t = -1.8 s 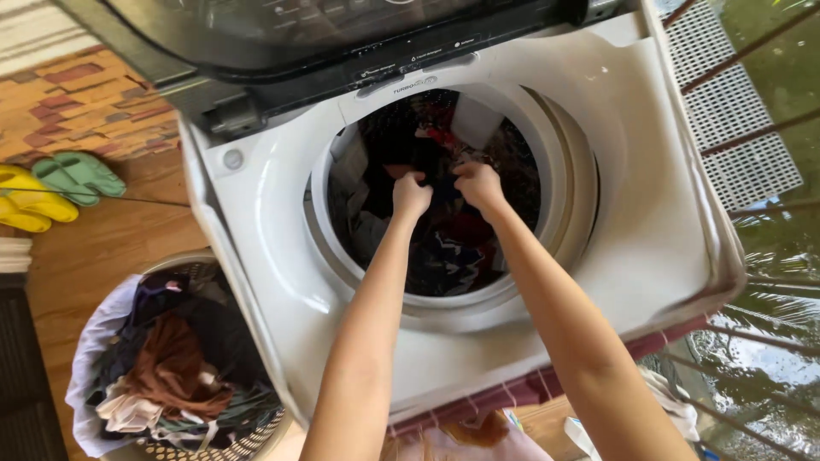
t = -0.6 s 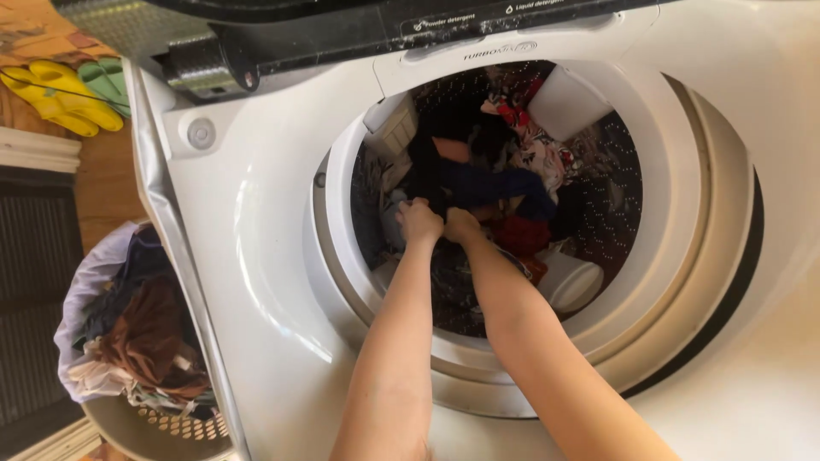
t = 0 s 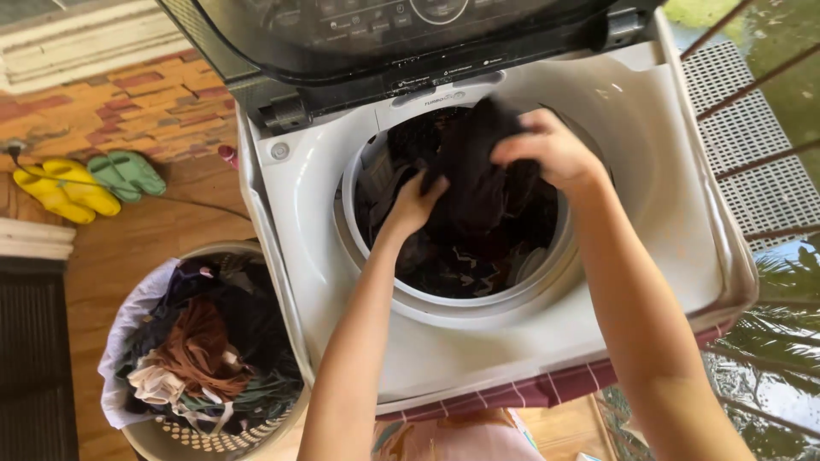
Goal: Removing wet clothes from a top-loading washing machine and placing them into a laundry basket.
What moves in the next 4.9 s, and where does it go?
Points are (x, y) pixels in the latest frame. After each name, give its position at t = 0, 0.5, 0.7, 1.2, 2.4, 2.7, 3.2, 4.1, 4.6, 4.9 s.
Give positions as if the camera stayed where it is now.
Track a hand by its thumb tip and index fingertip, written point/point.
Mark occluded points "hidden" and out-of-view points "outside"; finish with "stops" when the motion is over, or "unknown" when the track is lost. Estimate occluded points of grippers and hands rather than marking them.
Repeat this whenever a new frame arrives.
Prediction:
black garment: (477, 173) (427, 184) (347, 219) (33, 347) (257, 392) stops
bundle of blue and white printed clothes: (464, 206) (464, 206) (464, 206) (464, 206) (464, 206) (464, 206) (424, 205) (459, 201) (367, 195) (57, 367)
left hand: (445, 188)/(437, 172) (313, 100)/(326, 74) (48, 175)/(110, 136) outside (457, 199)/(450, 190) (447, 217)/(439, 207) (425, 236)/(420, 229) (459, 229)/(420, 154) (249, 202)/(250, 165) outside
right hand: (513, 156)/(504, 154) (461, 237)/(457, 220) (480, 209)/(498, 202) unknown

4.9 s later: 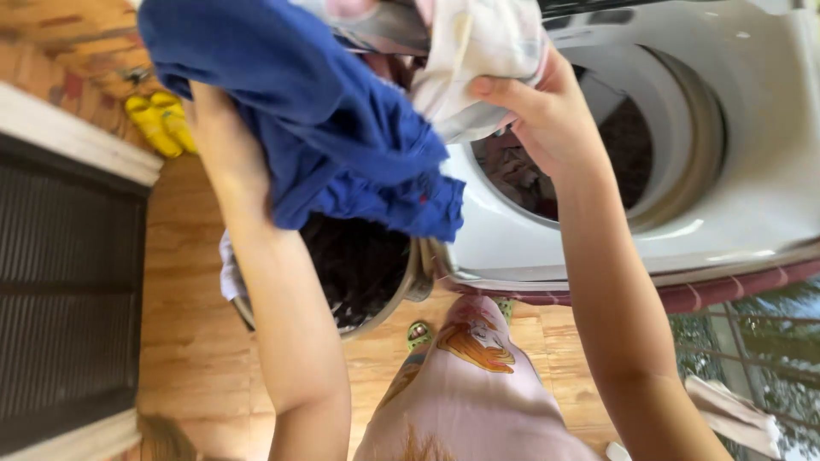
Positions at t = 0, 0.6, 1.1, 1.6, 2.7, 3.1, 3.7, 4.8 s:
bundle of blue and white printed clothes: (359, 115) (322, 222) (316, 235) (315, 254) stops
navy white-striped garment bunched with red cloth: hidden hidden hidden hidden (506, 228) (538, 178) (513, 100) (317, 252)
left hand: (200, 51)/(219, 22) (329, 256)/(309, 216) (332, 216)/(328, 198) (535, 113)/(534, 104) (497, 182)/(486, 175) (512, 177)/(509, 146) (462, 16)/(456, 12) (289, 184)/(251, 158)
right hand: (476, 90)/(479, 31) (349, 255)/(328, 224) (348, 212)/(335, 196) (547, 126)/(545, 113) (521, 225)/(506, 201) (557, 154)/(552, 132) (610, 109)/(603, 89) (376, 156)/(380, 135)

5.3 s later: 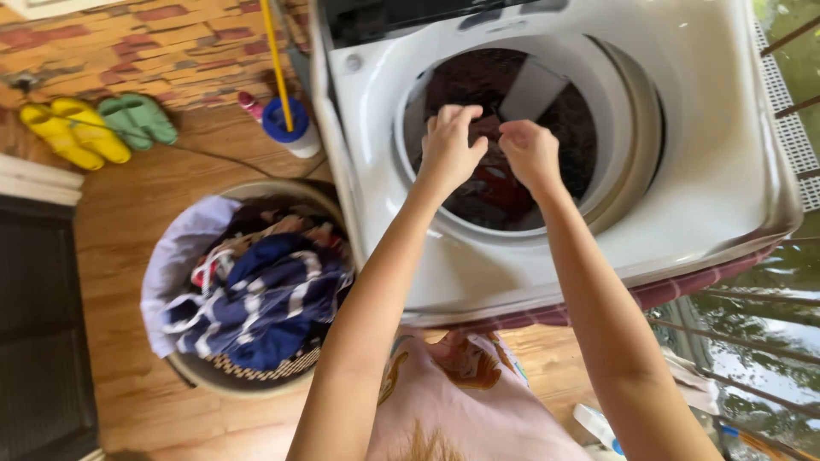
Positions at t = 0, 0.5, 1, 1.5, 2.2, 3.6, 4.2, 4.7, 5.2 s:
blue floral patterned garment: hidden (473, 215) (462, 213) (507, 164) (560, 113) (244, 248) (257, 234) stops
left hand: (483, 141)/(477, 111) (459, 188)/(451, 187) (454, 189)/(441, 187) (484, 175)/(459, 136) (455, 54)/(435, 49) (284, 270)/(248, 250) (467, 127)/(470, 102) (467, 189)/(459, 184) (461, 188)/(453, 185)
right hand: (501, 137)/(503, 126) (468, 207)/(468, 206) (464, 231)/(466, 207) (530, 144)/(534, 150) (737, 68)/(708, 85) (302, 279)/(280, 236) (500, 133)/(496, 122) (485, 182)/(480, 175) (478, 188)/(479, 162)

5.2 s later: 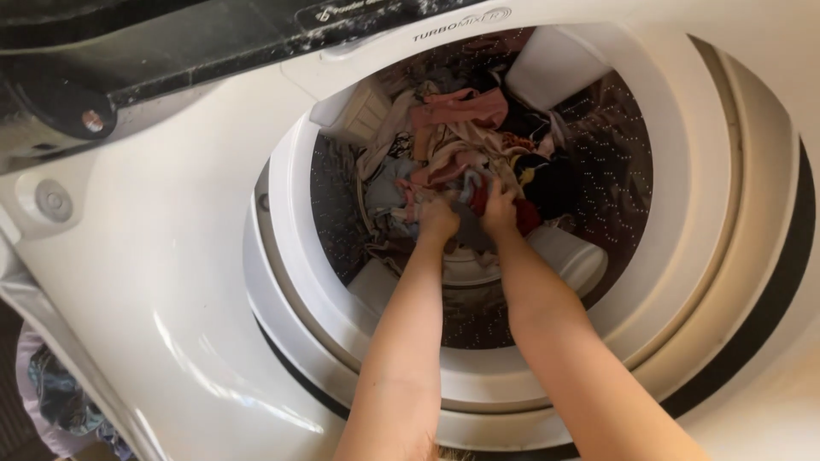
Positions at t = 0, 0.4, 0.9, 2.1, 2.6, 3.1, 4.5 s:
orange-red shirt with light blue trim: (484, 199) (503, 235) outside (129, 370) stops
left hand: (455, 221)/(447, 211) (486, 236)/(448, 181) outside (127, 389)/(108, 353) (509, 229)/(505, 196) (501, 227)/(492, 201) unknown
right hand: (483, 216)/(490, 179) (518, 232)/(512, 184) outside (262, 393)/(248, 344) (568, 222)/(577, 205) (543, 211)/(572, 175) unknown

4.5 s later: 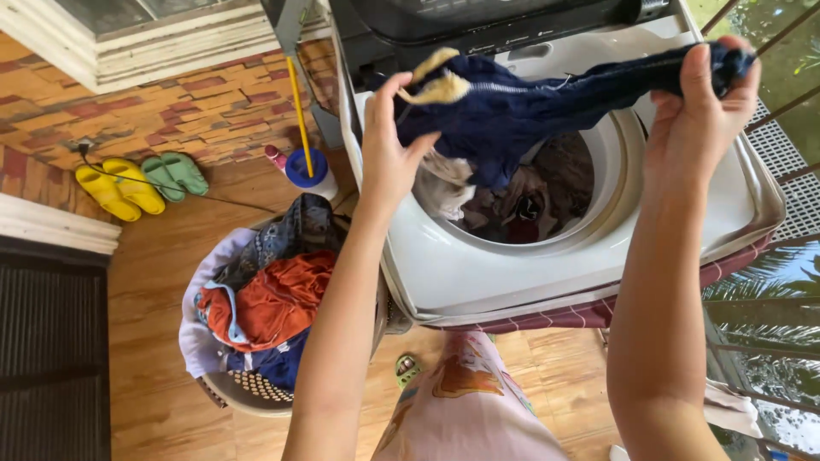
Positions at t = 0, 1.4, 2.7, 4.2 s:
navy garment with yellow trim: (525, 109) (280, 296) stops
cream garment: (445, 186) hidden (486, 223) (239, 269)
left hand: (436, 135)/(402, 78) (445, 158)/(443, 147) (463, 215)/(458, 189) (200, 244)/(198, 227)
right hand: (701, 52)/(712, 51) (468, 153)/(463, 139) (490, 212)/(483, 209) (256, 257)/(240, 204)

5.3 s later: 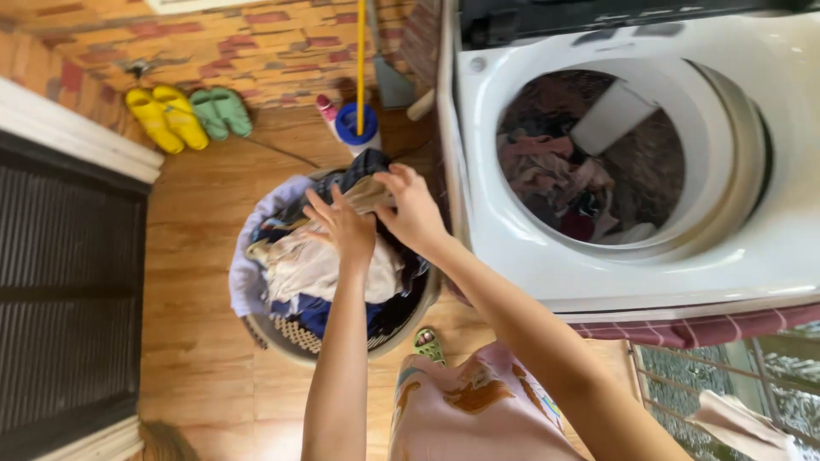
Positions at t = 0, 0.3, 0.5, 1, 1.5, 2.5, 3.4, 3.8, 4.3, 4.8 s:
dark grey shorts with white trim: hidden hidden hidden (551, 218) (567, 197) (359, 197) (330, 239) stops
left hand: (376, 221)/(338, 186) (561, 145)/(570, 117) (599, 162)/(600, 144) (552, 211)/(544, 202) (560, 205)/(551, 180) (278, 145)/(223, 114) (401, 186)/(381, 157) (602, 149)/(599, 132) (533, 206)/(521, 204) (533, 206)/(517, 189)
right hand: (383, 215)/(383, 178) (586, 144)/(589, 129) (589, 172)/(594, 169) (554, 221)/(561, 213) (580, 184)/(576, 183) (439, 166)/(444, 160) (424, 197)/(425, 183) (604, 158)/(603, 149) (552, 200)/(542, 191) (538, 188)/(545, 185)

